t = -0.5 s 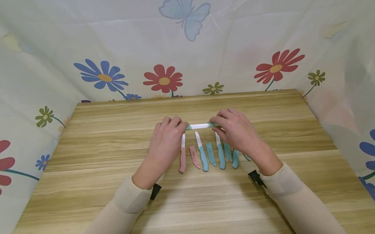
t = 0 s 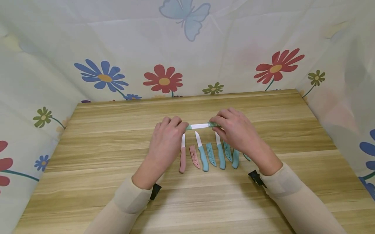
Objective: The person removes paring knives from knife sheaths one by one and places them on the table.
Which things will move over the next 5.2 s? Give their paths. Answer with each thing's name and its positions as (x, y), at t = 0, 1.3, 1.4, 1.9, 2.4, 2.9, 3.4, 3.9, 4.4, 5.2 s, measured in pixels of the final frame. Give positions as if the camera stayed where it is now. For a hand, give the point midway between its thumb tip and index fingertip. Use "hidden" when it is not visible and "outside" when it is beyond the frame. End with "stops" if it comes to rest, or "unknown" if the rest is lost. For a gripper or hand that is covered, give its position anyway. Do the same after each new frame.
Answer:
green paring knife with white blade: (192, 127) (187, 125) (186, 125) (183, 125) (176, 122) (168, 124) (162, 130) (159, 137) (160, 143) (163, 144)
green knife sheath: (216, 125) (217, 123) (217, 123) (215, 122) (213, 122) (202, 126) (186, 134) (181, 147) (174, 154) (173, 159)
left hand: (181, 128) (178, 126) (178, 127) (174, 126) (167, 124) (160, 128) (156, 134) (154, 139) (155, 146) (158, 149)
right hand: (207, 126) (210, 124) (210, 124) (209, 123) (205, 122) (193, 126) (180, 132) (171, 138) (169, 144) (170, 151)

